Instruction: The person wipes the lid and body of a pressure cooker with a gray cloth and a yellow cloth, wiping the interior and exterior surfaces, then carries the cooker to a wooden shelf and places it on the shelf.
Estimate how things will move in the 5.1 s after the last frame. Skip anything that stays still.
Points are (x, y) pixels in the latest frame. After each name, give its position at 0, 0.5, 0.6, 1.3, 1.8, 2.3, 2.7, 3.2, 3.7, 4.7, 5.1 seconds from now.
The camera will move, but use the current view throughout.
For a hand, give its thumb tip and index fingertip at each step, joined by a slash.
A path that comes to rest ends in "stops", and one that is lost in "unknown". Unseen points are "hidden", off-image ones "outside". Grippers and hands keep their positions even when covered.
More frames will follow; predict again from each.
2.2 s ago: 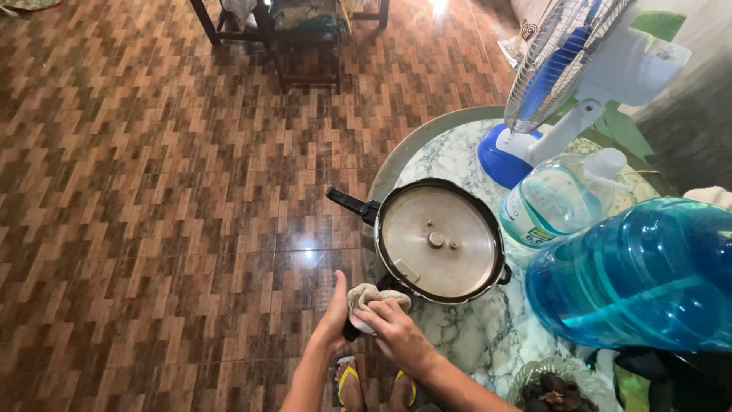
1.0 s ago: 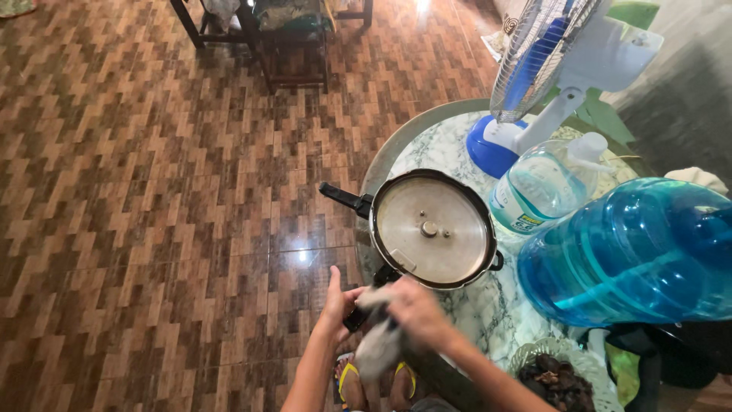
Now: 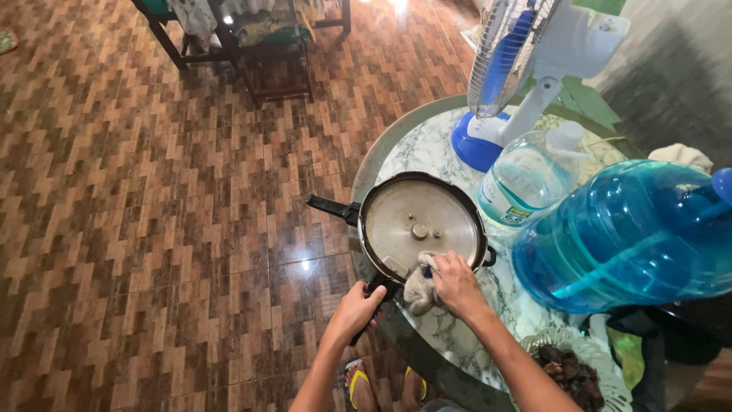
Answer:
metal pressure cooker lid with black handle: (421, 231) (414, 239) (411, 240) (416, 236) (418, 237) (418, 236) (418, 241) (413, 246) (415, 248) (412, 242) (409, 241)
gray cloth: (422, 286) (408, 248) (386, 248) (399, 254) (400, 253) (397, 252) (397, 255) (398, 259) (365, 206) (406, 278) (448, 232)
left hand: (381, 288)/(373, 298) (393, 308)/(366, 292) (392, 309)/(359, 283) (379, 301)/(373, 286) (383, 294)/(375, 286) (381, 293)/(372, 292) (381, 293)/(371, 295) (394, 310)/(363, 285) (392, 306)/(368, 292) (392, 300)/(365, 286) (389, 298)/(363, 285)
right hand: (431, 273)/(432, 260) (420, 232)/(419, 229) (387, 254)/(381, 238) (399, 261)/(393, 248) (400, 261)/(396, 248) (397, 262)/(394, 251) (397, 265)/(393, 253) (398, 249)/(397, 240) (371, 220)/(367, 209) (401, 291)/(416, 286) (457, 226)/(446, 214)

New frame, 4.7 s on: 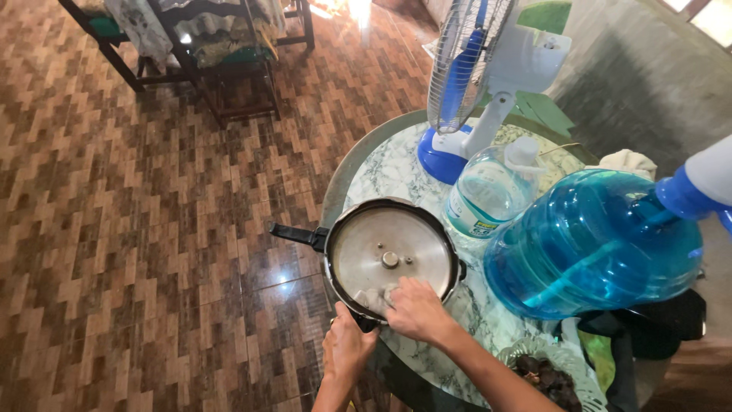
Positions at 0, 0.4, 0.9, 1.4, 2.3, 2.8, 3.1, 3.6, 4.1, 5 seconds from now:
metal pressure cooker lid with black handle: (391, 260) (388, 260) (388, 258) (381, 257) (406, 250) (403, 250) (416, 254) (405, 266) (453, 284) (435, 309)
gray cloth: (389, 298) (426, 244) (431, 275) (382, 222) (503, 212) (460, 209) (467, 229) (459, 267) (512, 302) (326, 290)
left hand: (377, 323)/(348, 312) (374, 322)/(346, 312) (372, 321)/(345, 309) (367, 322)/(340, 309) (365, 333)/(366, 324) (351, 304)/(355, 340) (367, 310)/(348, 283) (328, 285)/(332, 250) (373, 281)/(381, 253) (291, 255)/(321, 263)
right hand: (385, 312)/(401, 304) (434, 237)/(422, 226) (444, 262)/(447, 260) (395, 217)/(392, 211) (522, 211)/(508, 200) (474, 207)/(470, 190) (473, 229)/(468, 231) (466, 265)/(481, 279) (522, 300)/(529, 316) (330, 297)/(330, 273)

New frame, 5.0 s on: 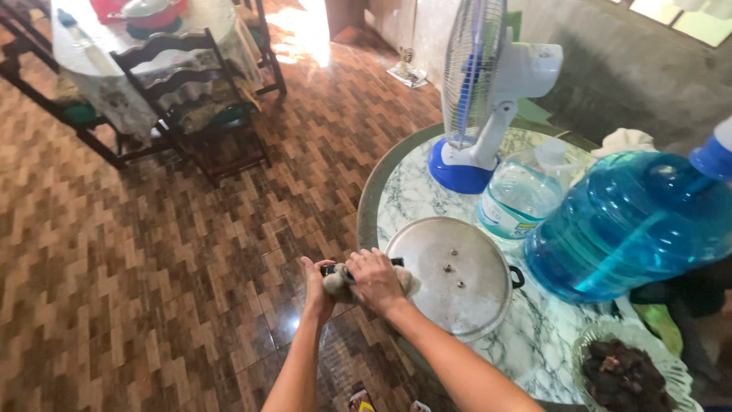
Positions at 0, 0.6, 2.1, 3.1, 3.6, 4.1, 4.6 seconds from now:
metal pressure cooker lid with black handle: (448, 276) (455, 282) (476, 353) (471, 337) (465, 336) (470, 325) (471, 344)
gray cloth: (349, 280) (339, 272) (445, 260) (417, 284) (484, 270) (461, 343) (474, 373)
left hand: (303, 260)/(332, 262) (305, 264)/(344, 258) (399, 361)/(392, 337) (394, 351)/(389, 322) (391, 350)/(385, 322) (390, 345)/(385, 317) (402, 370)/(403, 294)
right hand: (353, 286)/(349, 264) (347, 266)/(357, 258) (450, 270)/(466, 268) (426, 311)/(418, 287) (502, 283)/(496, 265) (437, 365)/(446, 356) (503, 374)/(500, 355)

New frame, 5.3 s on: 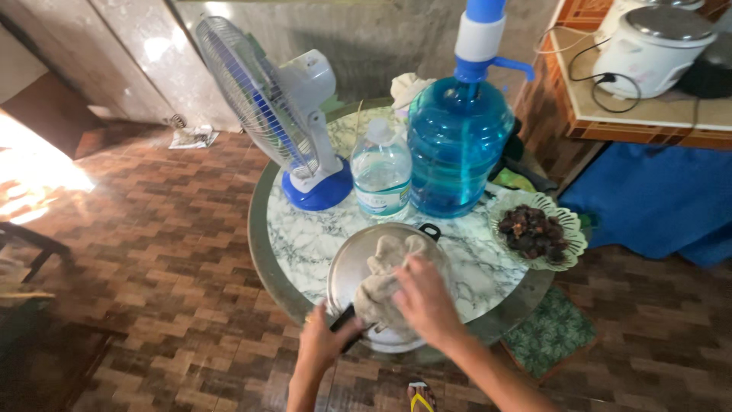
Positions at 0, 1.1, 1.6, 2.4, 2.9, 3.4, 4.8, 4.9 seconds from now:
metal pressure cooker lid with black handle: (387, 284) (385, 281) (394, 278) (325, 238) stops
gray cloth: (391, 282) (436, 249) (487, 288) (378, 271) (368, 242) (386, 224) (408, 189) (408, 189)
yellow cloth with black trim: (515, 182) (515, 182) (515, 182) (515, 182) (413, 149) (444, 148) (290, 292) (290, 292)
pale green lattice bowl of dark fruit: (535, 231) (535, 231) (535, 231) (535, 231) (535, 231) (535, 231) (444, 210) (443, 194)
left hand: (359, 323)/(322, 299) (356, 329)/(330, 285) (364, 340)/(329, 282) (407, 307)/(398, 292) (393, 281)/(383, 263) (378, 246)/(375, 242) (385, 266)/(379, 260) (383, 267)/(377, 262)
right hand: (397, 296)/(400, 273) (446, 254)/(446, 247) (490, 263)/(479, 264) (434, 202)/(433, 200) (422, 185)/(420, 182) (434, 171)/(433, 169) (436, 246)/(432, 254) (438, 231)/(434, 236)

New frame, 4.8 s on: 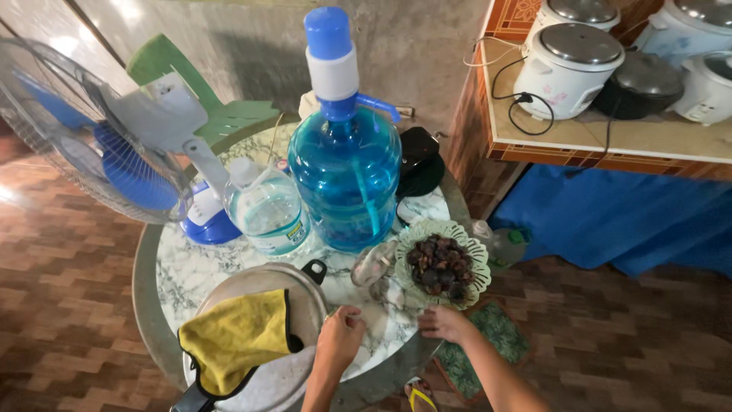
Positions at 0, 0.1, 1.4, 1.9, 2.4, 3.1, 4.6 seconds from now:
metal pressure cooker lid with black handle: (254, 338) (254, 338) (254, 338) (267, 349) (287, 323) (266, 342) (320, 296)
yellow cloth with black trim: (237, 339) (237, 339) (269, 290) (303, 267) (342, 312) (339, 238) (352, 238)
pale green lattice bowl of dark fruit: (441, 265) (445, 247) (538, 237) stops
left hand: (359, 323)/(355, 313) (357, 323)/(352, 314) (303, 293)/(273, 272) (278, 337)/(258, 315) (280, 312)/(273, 303) (288, 343)/(269, 330) (298, 329)/(283, 317)
right hand: (425, 300)/(419, 307) (430, 283)/(426, 286) (273, 297)/(263, 276) (292, 284)/(289, 247) (345, 347)/(319, 312) (345, 221)/(339, 206) (331, 238)/(336, 212)

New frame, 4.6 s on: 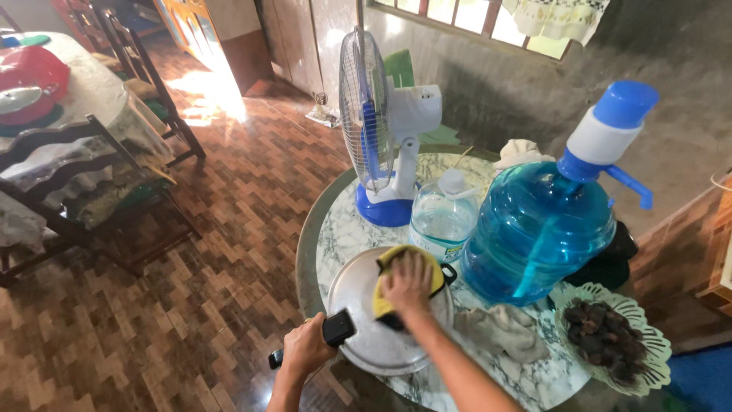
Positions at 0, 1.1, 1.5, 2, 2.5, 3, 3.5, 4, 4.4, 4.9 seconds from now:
metal pressure cooker lid with black handle: (389, 309) (394, 304) (398, 305) (394, 299) (398, 293) (392, 297) (392, 313) (377, 290) (359, 292) (370, 311)
yellow cloth with black trim: (406, 283) (415, 268) (369, 312) (437, 286) (391, 334) (442, 303) (463, 319) (430, 325) (394, 332) (347, 314)
left hand: (331, 344)/(323, 328) (338, 337)/(329, 321) (338, 337)/(328, 325) (343, 336)/(331, 317) (343, 331)/(335, 311) (345, 337)/(326, 313) (345, 358)/(322, 338) (352, 377)/(354, 374) (351, 390)/(350, 389) (366, 403)/(364, 394)
right hand: (387, 276)/(399, 256) (395, 269)/(394, 260) (352, 342)/(351, 320) (432, 266)/(433, 251) (378, 364)/(376, 341) (455, 280)/(458, 276) (483, 299)/(475, 289) (388, 297)/(380, 288) (404, 346)/(397, 327) (322, 334)/(322, 305)

